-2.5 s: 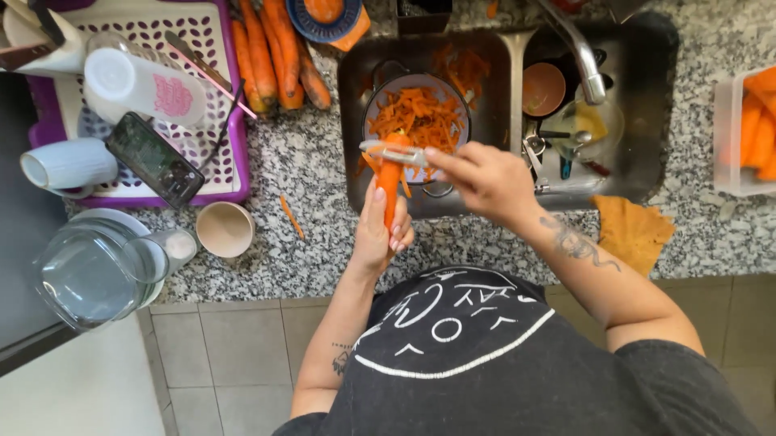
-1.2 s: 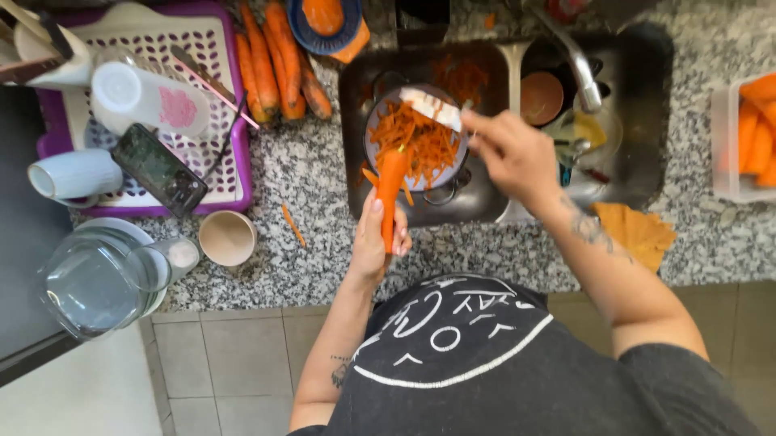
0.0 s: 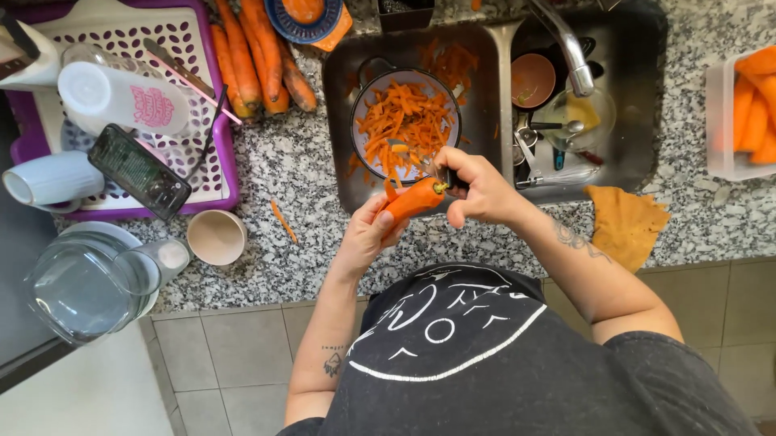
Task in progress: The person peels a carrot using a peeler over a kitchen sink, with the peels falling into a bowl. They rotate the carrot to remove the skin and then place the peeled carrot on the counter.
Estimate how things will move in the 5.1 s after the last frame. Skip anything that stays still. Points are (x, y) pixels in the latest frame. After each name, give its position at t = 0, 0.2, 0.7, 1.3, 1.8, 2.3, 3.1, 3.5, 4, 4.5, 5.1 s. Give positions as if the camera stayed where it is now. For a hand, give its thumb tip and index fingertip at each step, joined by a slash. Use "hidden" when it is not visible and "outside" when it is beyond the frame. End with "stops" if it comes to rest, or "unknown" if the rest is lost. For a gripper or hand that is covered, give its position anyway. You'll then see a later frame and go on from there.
thick carrot: (410, 202) (412, 205) (407, 186) (398, 153) (389, 124) (416, 137) outside hidden hidden hidden (761, 67)
long carrot: (239, 55) (239, 55) (239, 55) (239, 55) (239, 55) (239, 55) (239, 55) (239, 55) (239, 55) (243, 54) (241, 84)
metal peeler with black handle: (430, 167) (427, 170) (415, 152) (414, 155) (438, 159) (440, 80) outside (736, 215) (581, 204) (515, 159) (535, 173)
left hand: (391, 208)/(405, 184) (394, 209)/(407, 188) (393, 188)/(393, 168) (388, 156)/(382, 140) (415, 127)/(384, 119) (412, 135)/(415, 126) (412, 177)/(427, 147) (350, 237)/(325, 220) (394, 186)/(353, 159) (264, 85)/(238, 85) (240, 102)/(237, 106)
right hand: (451, 228)/(441, 182) (438, 226)/(436, 182) (421, 174)/(427, 170) (410, 156)/(418, 175) (447, 181)/(442, 164) (426, 105)/(427, 101) outside unknown

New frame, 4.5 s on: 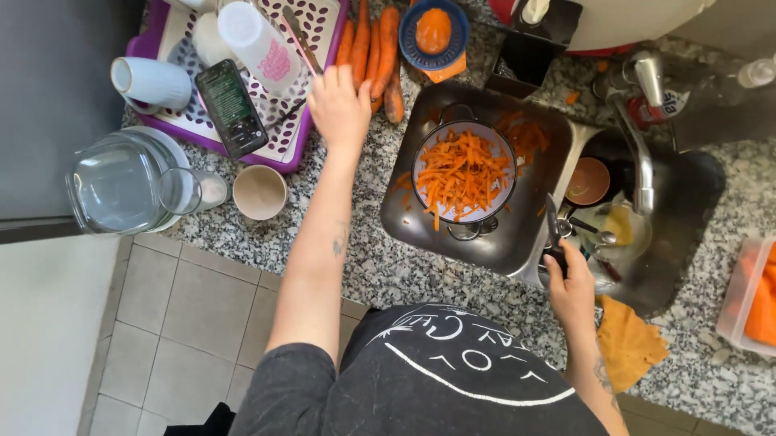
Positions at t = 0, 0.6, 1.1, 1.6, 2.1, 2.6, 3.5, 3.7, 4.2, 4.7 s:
long carrot: (360, 51) (351, 73) (466, 258) (471, 272) (459, 223) (429, 196) (443, 218) (431, 203) (440, 221) (438, 203)
metal peeler with black handle: (554, 240) (570, 258) (508, 252) (502, 263) (489, 232) (483, 201) (553, 167) (524, 188) (523, 183) (454, 245)
left hand: (372, 83)/(351, 74) (355, 88)/(348, 90) (444, 314)/(443, 282) (452, 326)/(451, 304) (433, 262)/(433, 237) (450, 234)/(435, 207) (447, 275)/(440, 231) (445, 252)/(433, 214) (440, 272)/(439, 216) (442, 250)/(440, 210)
right hand: (551, 261)/(561, 242) (574, 262)/(571, 260) (506, 281)/(500, 276) (512, 291)/(491, 292) (489, 215)/(487, 249) (479, 231)/(491, 208) (555, 196)/(557, 176) (528, 219)/(533, 196) (530, 204)/(527, 190) (473, 265)/(466, 247)

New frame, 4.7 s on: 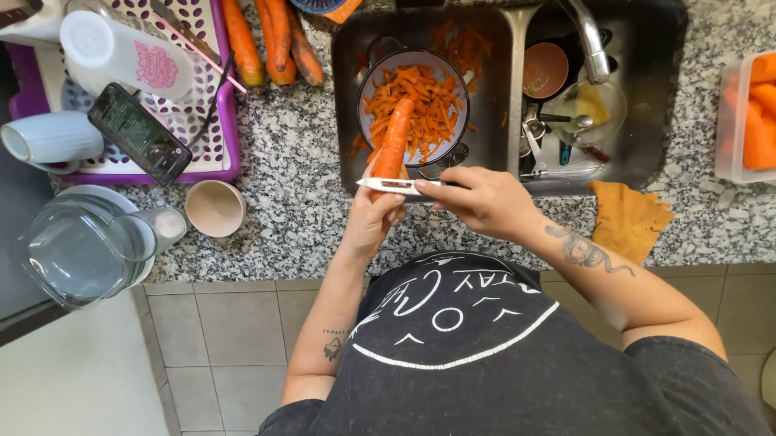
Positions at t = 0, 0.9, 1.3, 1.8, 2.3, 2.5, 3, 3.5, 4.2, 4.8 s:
metal peeler with black handle: (410, 187) (411, 189) (473, 62) (409, 176) (443, 111) (410, 179) (440, 106) (405, 142) (426, 126) (408, 179)
left hand: (404, 195)/(389, 156) (404, 196)/(389, 160) (400, 200)/(381, 159) (404, 197)/(384, 152) (400, 191)/(381, 150) (403, 191)/(380, 150) (396, 194)/(382, 152) (389, 199)/(378, 151) (400, 199)/(392, 148) (392, 194)/(392, 149)
right hand: (436, 199)/(422, 183) (437, 199)/(420, 185) (486, 89)/(479, 72) (434, 186)/(417, 173) (459, 132)/(449, 118) (435, 188)/(420, 178) (461, 130)/(452, 119) (437, 150)/(416, 137) (451, 137)/(430, 122) (438, 187)/(420, 174)

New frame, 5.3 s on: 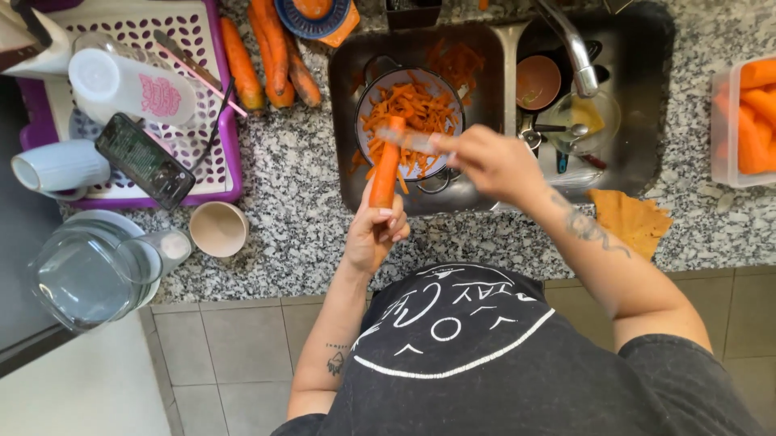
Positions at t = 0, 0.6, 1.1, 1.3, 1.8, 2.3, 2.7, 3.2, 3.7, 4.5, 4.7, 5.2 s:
metal peeler with black handle: (426, 144) (453, 111) (439, 121) (456, 99) (418, 162) (413, 183) (456, 103) (438, 128) (413, 159) (454, 104) (462, 92) (460, 99)
right hand: (450, 159)/(433, 143) (466, 137)/(458, 113) (458, 142)/(447, 131) (472, 121)/(462, 103) (444, 173)/(422, 161) (438, 192)/(419, 179) (471, 122)/(458, 105) (457, 145)/(442, 129) (440, 172)/(424, 155) (468, 126)/(456, 108) (478, 117)/(468, 97) (475, 122)/(464, 103)

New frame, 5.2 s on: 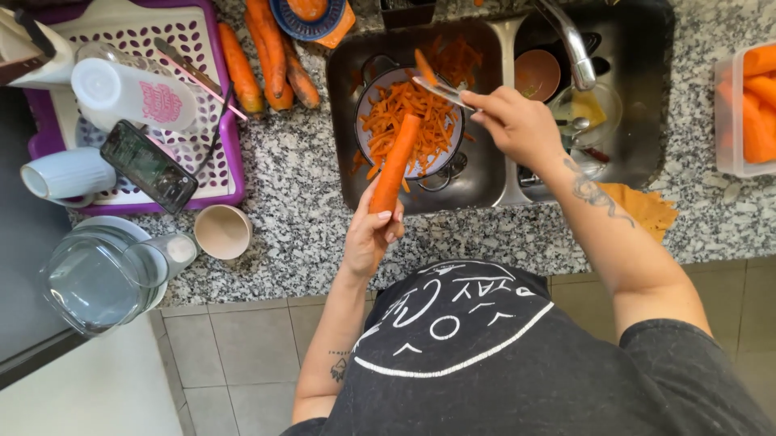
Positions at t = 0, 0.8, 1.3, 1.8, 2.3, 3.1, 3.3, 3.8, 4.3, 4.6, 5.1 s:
metal peeler with black handle: (456, 98) (425, 129) (408, 177) (428, 125) (449, 101) (426, 144) (451, 111) (425, 132) (443, 122) (433, 138) (399, 204)
left hand: (389, 212)/(385, 171) (386, 212)/(379, 170) (380, 210)/(382, 164) (385, 213)/(376, 165) (387, 227)/(384, 174) (404, 201)/(380, 162) (401, 204)/(377, 164) (397, 205)/(376, 166) (401, 207)/(380, 167) stops
right hand: (472, 121)/(459, 103) (444, 142)/(432, 132) (435, 187)/(418, 174) (445, 143)/(429, 125) (457, 111)/(446, 97) (448, 155)/(431, 136) (468, 130)/(455, 111) (451, 149)/(435, 133) (461, 136)/(447, 119) (457, 144)/(443, 127) (428, 213)/(407, 200)

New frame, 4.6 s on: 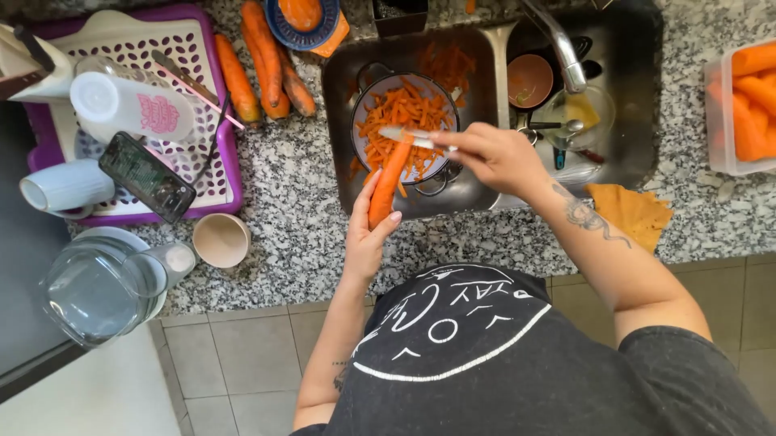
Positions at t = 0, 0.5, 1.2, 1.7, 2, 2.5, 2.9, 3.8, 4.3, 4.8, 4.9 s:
long carrot: (389, 180) (379, 166) (377, 172) (385, 172) (380, 172) (379, 178) (383, 179) (386, 200) (384, 194) (383, 196) (388, 202)
metal peeler with black handle: (428, 142) (396, 207) (457, 84) (440, 99) (400, 167) (415, 138) (447, 95) (427, 133) (423, 134) (404, 159) (421, 136)
left hand: (398, 211)/(376, 170) (402, 214)/(372, 169) (395, 220)/(372, 175) (394, 217)/(376, 177) (394, 215)/(371, 177) (376, 202)/(369, 175) (375, 204)/(378, 177) (385, 197)/(378, 165) stops
right hand: (453, 147)/(438, 130) (424, 216)/(403, 204) (472, 111)/(461, 88) (453, 122)/(438, 102) (426, 176)/(407, 161) (438, 157)/(421, 135) (460, 114)/(448, 91) (449, 151)/(432, 128) (445, 155)/(428, 133) (434, 169)/(413, 152) (440, 147)/(420, 126)

